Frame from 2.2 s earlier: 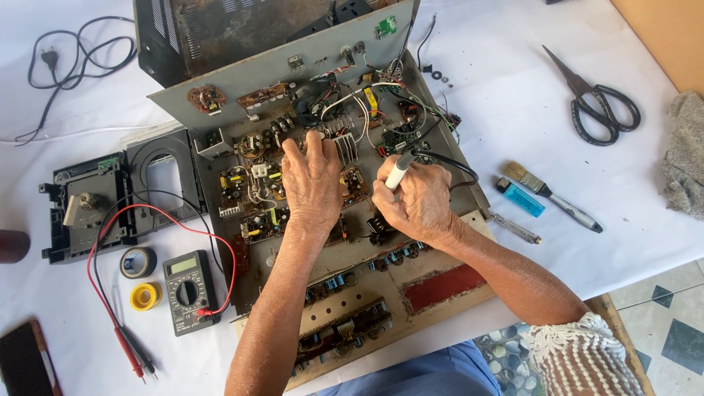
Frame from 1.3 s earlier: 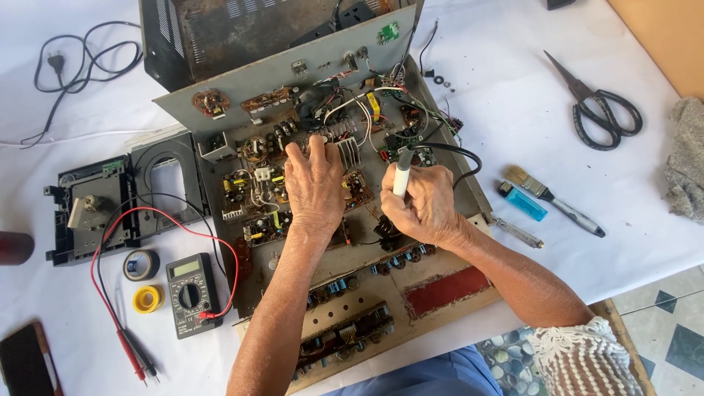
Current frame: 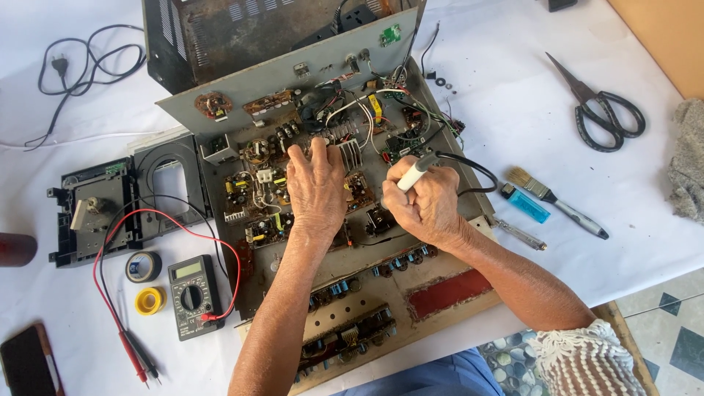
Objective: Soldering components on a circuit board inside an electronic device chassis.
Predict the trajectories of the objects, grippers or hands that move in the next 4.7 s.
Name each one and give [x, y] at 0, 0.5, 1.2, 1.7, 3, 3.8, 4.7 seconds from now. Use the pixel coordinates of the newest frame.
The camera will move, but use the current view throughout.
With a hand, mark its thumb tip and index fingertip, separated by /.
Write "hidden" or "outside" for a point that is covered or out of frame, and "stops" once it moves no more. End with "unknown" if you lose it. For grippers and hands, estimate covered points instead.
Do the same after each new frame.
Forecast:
white-handled soldering iron: [406, 183] [375, 218] [371, 218] [360, 234] [359, 254] stops
left hand: [345, 196]/[329, 163] [334, 187]/[328, 168] [329, 184]/[329, 170] [337, 191]/[329, 158] stops
right hand: [388, 180]/[394, 190] [358, 221]/[360, 223] [352, 219]/[355, 218] [341, 246]/[334, 232] [341, 264]/[326, 253] [341, 266]/[333, 256] [341, 266]/[335, 256]

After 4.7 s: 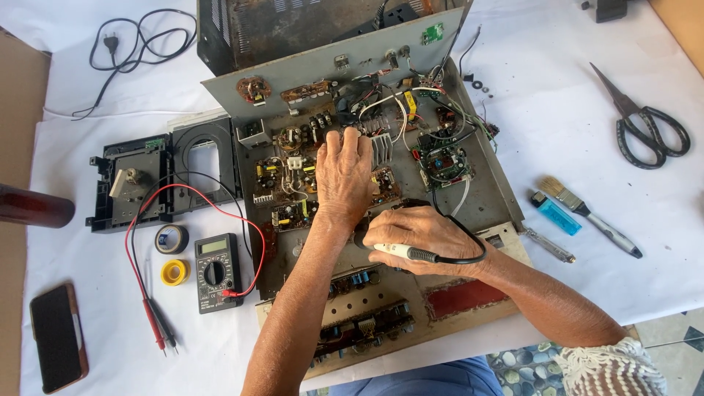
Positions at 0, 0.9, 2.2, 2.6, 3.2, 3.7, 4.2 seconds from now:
white-handled soldering iron: [388, 249] [387, 249] [386, 244] [387, 232] stops
right hand: [370, 254]/[365, 243] [369, 256]/[362, 245] [372, 252]/[365, 241] [369, 227]/[359, 223] [371, 240]/[363, 225] [371, 244]/[363, 235] [374, 247]/[366, 227]

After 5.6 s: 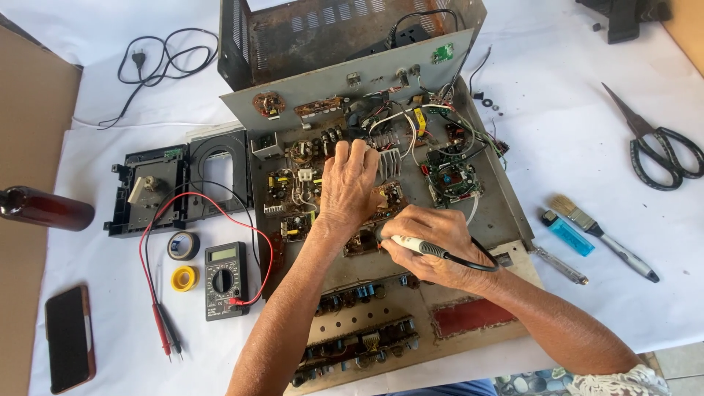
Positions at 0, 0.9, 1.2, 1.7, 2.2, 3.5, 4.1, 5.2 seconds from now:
white-handled soldering iron: [405, 242] [402, 243] [407, 239] [415, 229] [414, 231] [366, 234] [365, 232] [473, 173]
left hand: [379, 202]/[370, 161] [379, 203]/[369, 162] [379, 202]/[369, 161] [379, 201]/[370, 161] [380, 204]/[369, 162] [361, 163]/[362, 165] [362, 164]/[361, 167] [358, 168]/[360, 153]
right hand: [384, 237]/[381, 237] [382, 240]/[373, 241] [385, 239]/[382, 241] [389, 227]/[404, 234] [393, 228]/[395, 233] [349, 240]/[339, 229] [348, 236]/[341, 225] [439, 173]/[441, 168]

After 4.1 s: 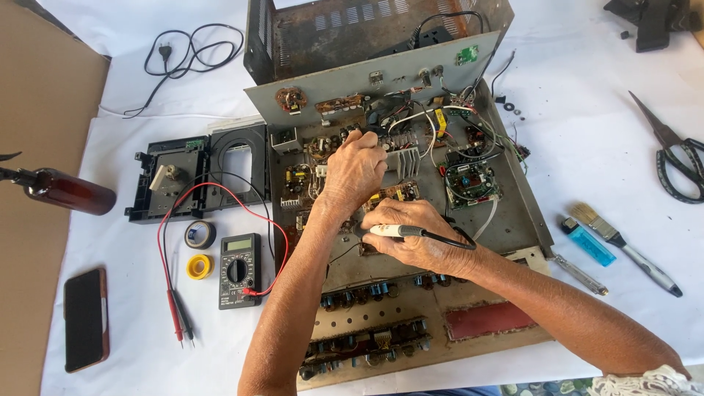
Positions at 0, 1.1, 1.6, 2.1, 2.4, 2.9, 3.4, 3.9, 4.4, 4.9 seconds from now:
white-handled soldering iron: [383, 230] [496, 176] [550, 155] [562, 148] [520, 131] [520, 140] [500, 151] [491, 154] stops
left hand: [381, 163]/[379, 166] [377, 167]/[380, 153] [337, 241]/[333, 219] [338, 235]/[334, 214] [376, 180]/[364, 148] [368, 176]/[367, 157] stops
right hand: [366, 233]/[359, 222] [462, 174]/[463, 169] [533, 148]/[527, 147] [546, 143]/[542, 138] [490, 131]/[495, 121] [494, 138]/[496, 136] [477, 149]/[479, 148] [475, 151]/[474, 151] stops

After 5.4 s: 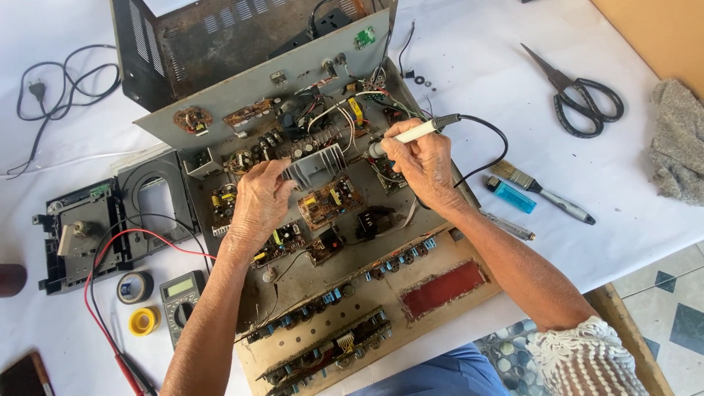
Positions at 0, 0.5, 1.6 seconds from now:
white-handled soldering iron: [401, 139] [418, 142] [423, 156]
left hand: [293, 182]/[288, 162] [296, 185]/[287, 164] [409, 164]/[413, 157]
right hand: [384, 140]/[387, 139] [402, 143]/[401, 140] [460, 163]/[453, 149]

